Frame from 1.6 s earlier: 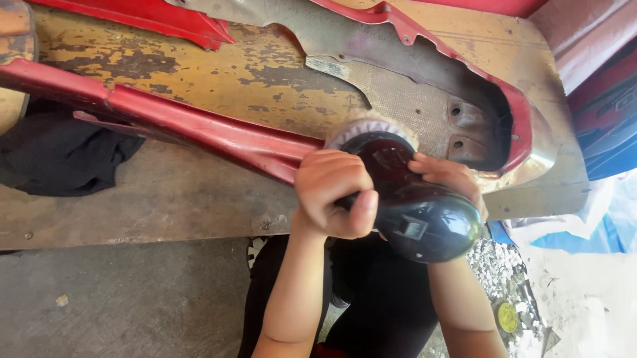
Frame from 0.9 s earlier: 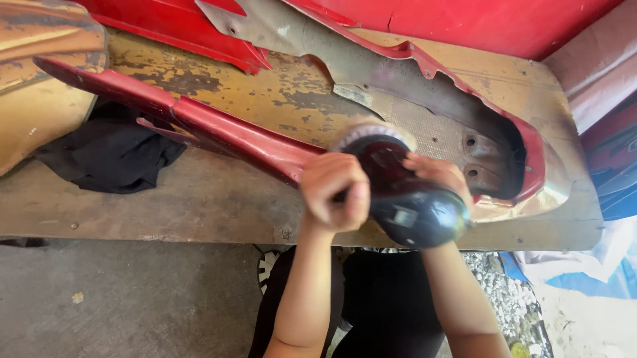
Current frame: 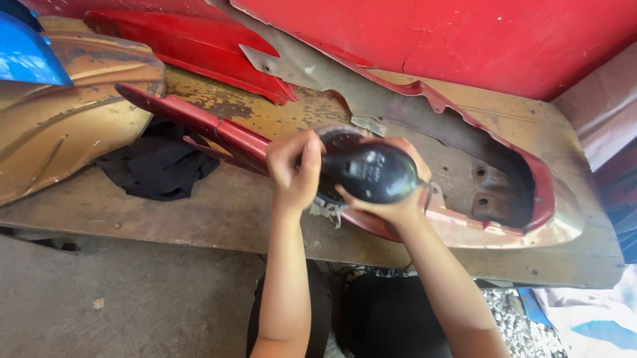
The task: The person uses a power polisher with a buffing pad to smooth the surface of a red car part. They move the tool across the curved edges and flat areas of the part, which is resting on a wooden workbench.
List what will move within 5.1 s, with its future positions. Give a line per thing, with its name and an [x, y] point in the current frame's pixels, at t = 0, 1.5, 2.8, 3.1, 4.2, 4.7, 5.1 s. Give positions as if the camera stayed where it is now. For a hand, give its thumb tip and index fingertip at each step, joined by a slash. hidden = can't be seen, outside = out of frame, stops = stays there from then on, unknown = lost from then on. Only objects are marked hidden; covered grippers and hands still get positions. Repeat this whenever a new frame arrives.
black power polisher with buffing pad: [358, 171] [320, 167] [281, 143] [268, 158] [203, 130] [178, 130] [189, 124]
left hand: [320, 141]/[325, 153] [273, 157]/[285, 176] [225, 145]/[247, 155] [207, 162]/[232, 171] [134, 155]/[167, 155] [110, 168]/[149, 156] [96, 158]/[151, 152]
right hand: [342, 185]/[373, 143] [326, 166]/[349, 146] [274, 158]/[294, 115] [275, 143]/[281, 133] [226, 111]/[225, 100] [205, 113]/[210, 104] [217, 108]/[218, 105]

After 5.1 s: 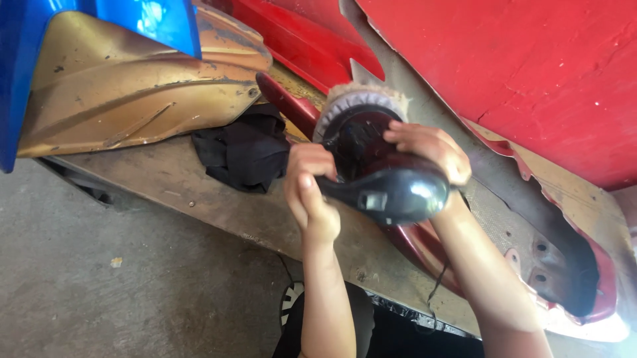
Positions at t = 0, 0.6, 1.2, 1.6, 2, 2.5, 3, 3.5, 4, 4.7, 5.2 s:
black power polisher with buffing pad: [376, 161] [367, 132] [340, 124] [324, 120] [314, 99] [324, 101] [300, 144] [313, 177] [317, 192] [332, 235] [337, 239]
left hand: [300, 173]/[327, 174] [294, 120]/[306, 140] [256, 105]/[278, 129] [233, 106]/[264, 126] [228, 88]/[256, 99] [245, 88]/[270, 106] [197, 154]/[241, 162] [221, 191]/[258, 196] [228, 202]/[258, 211] [239, 236]/[262, 244] [251, 237]/[266, 249]
right hand: [396, 150]/[399, 147] [367, 127]/[385, 113] [341, 116]/[355, 98] [327, 120]/[339, 95] [308, 112]/[330, 72] [325, 97]/[343, 71] [307, 148]/[306, 128] [324, 189]/[320, 174] [322, 204]/[316, 193] [338, 250]/[334, 241] [350, 252]/[343, 245]

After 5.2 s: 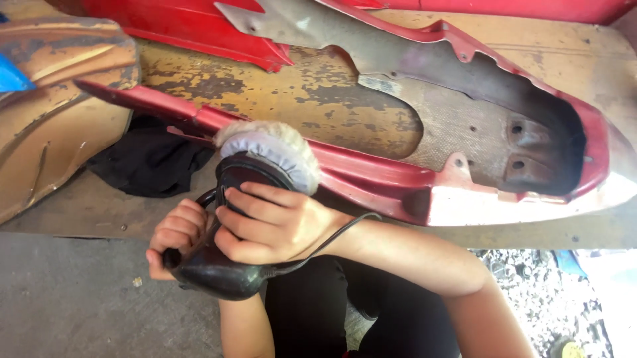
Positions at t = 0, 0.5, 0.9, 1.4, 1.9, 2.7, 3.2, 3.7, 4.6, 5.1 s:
black power polisher with buffing pad: [247, 214] [270, 225] [283, 239] [291, 244] [327, 238] [355, 282] [363, 268] [380, 279] [337, 271] [380, 221]
left hand: [155, 250]/[191, 249] [179, 273]/[209, 263] [200, 285]/[225, 276] [193, 288]/[231, 277] [229, 269]/[265, 260] [267, 322]/[292, 306] [280, 308]/[303, 293] [309, 320]/[324, 302] [252, 307]/[277, 298] [293, 230]/[314, 235]
right hand: [245, 231]/[227, 229] [272, 247]/[265, 240] [289, 259]/[284, 258] [296, 258]/[295, 256] [340, 245]/[342, 233] [363, 296]/[360, 295] [376, 272]/[377, 266] [392, 280]/[396, 282] [343, 294]/[339, 294] [380, 233]/[394, 209]

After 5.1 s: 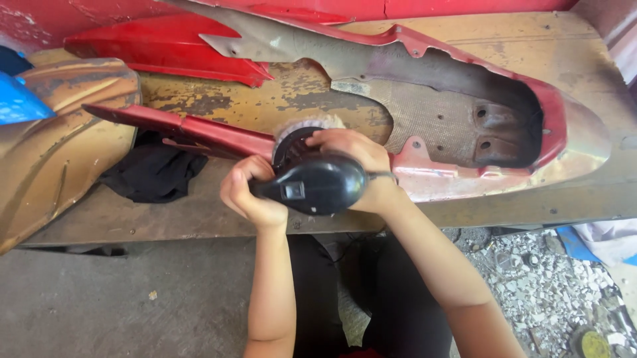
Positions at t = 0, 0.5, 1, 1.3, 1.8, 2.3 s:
black power polisher with buffing pad: [314, 169] [359, 149] [368, 168] [362, 177] [342, 180] [348, 182]
left hand: [237, 175]/[266, 188] [293, 107]/[313, 133] [304, 133]/[321, 161] [293, 148]/[314, 177] [282, 158]/[301, 180] [302, 171]/[313, 187]
right hand: [318, 181]/[323, 157] [339, 172]/[380, 117] [363, 183]/[390, 143] [360, 187]/[382, 161] [369, 182]/[374, 171] [374, 191]/[387, 181]

